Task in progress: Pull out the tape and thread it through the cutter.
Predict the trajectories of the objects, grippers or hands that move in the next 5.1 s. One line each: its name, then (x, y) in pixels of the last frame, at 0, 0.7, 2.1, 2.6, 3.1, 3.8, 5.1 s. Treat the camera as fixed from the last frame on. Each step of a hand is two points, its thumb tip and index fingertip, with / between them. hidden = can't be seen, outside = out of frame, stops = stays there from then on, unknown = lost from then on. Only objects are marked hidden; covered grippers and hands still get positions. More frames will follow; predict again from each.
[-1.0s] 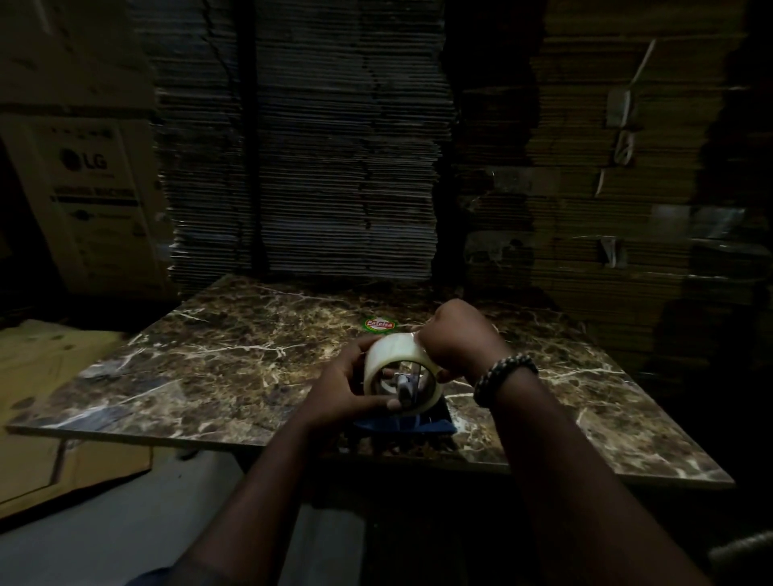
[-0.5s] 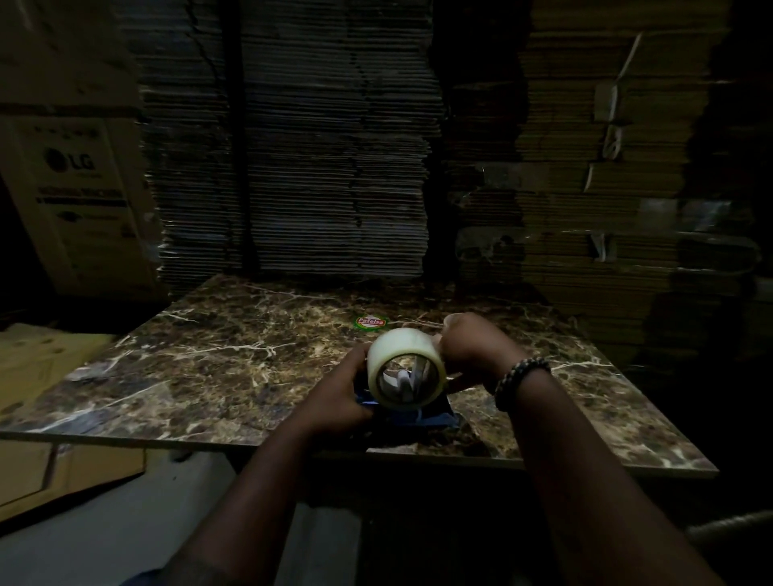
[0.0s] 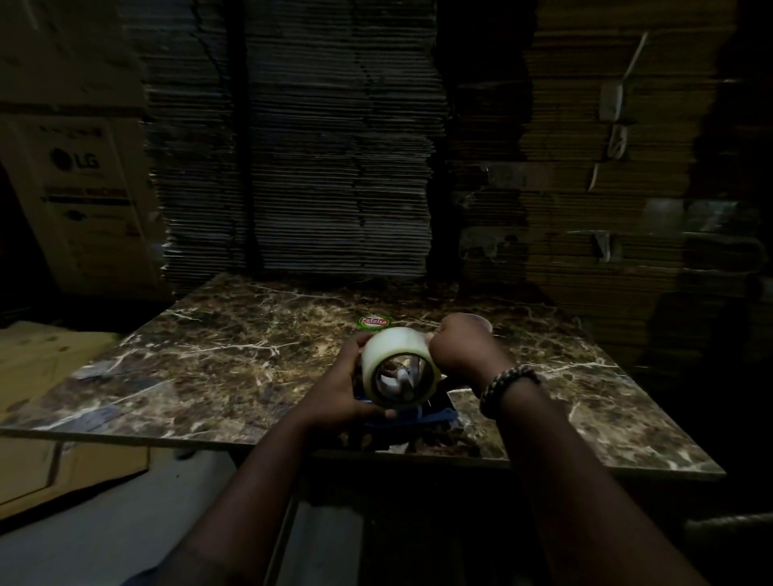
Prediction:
clear packing tape roll: (400, 369) (375, 376) (380, 382) (381, 382) (380, 382) (381, 382) (411, 379)
blue tape dispenser: (407, 416) (395, 417) (401, 417) (404, 418) (403, 419) (403, 418) (430, 413)
left hand: (395, 415)/(380, 336) (380, 405)/(370, 335) (390, 386)/(367, 327) (384, 387)/(364, 332) (383, 385)/(365, 332) (381, 382)/(370, 335) (396, 432)/(390, 349)
right hand: (430, 338)/(435, 352) (394, 349)/(394, 354) (439, 365)/(442, 378) (458, 389)/(467, 401) (460, 376)/(470, 391) (461, 386)/(466, 402) (489, 382)/(488, 397)

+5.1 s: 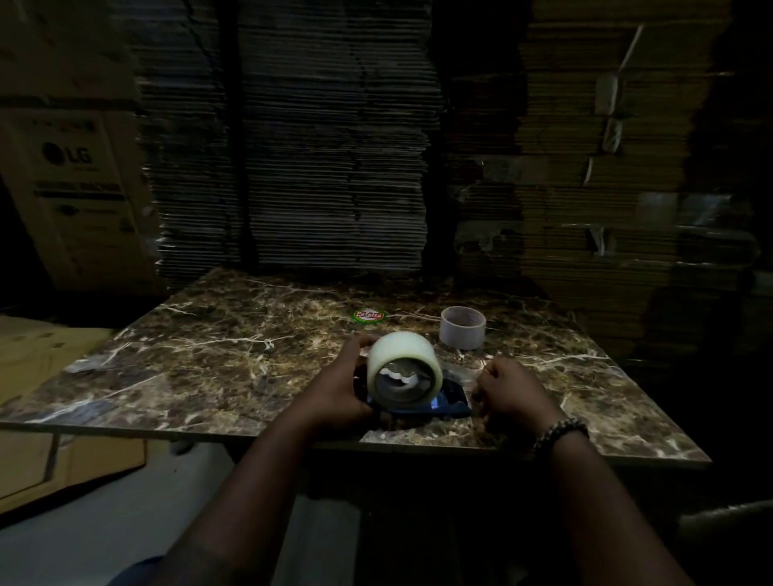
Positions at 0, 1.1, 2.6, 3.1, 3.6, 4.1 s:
clear packing tape roll: (405, 371) (387, 365) (372, 363) (371, 363) (379, 364) (381, 360)
blue tape dispenser: (423, 404) (412, 401) (401, 395) (398, 395) stops
left hand: (389, 423)/(384, 342) (380, 409)/(366, 343) (372, 414)/(357, 363) (372, 417)/(356, 360) (369, 415)/(348, 359) (371, 406)/(348, 357)
right hand: (482, 373)/(481, 388) (479, 376)/(488, 399) (443, 376)/(454, 396) (420, 412)/(442, 395) (423, 414)/(443, 378) (422, 401)/(443, 379)

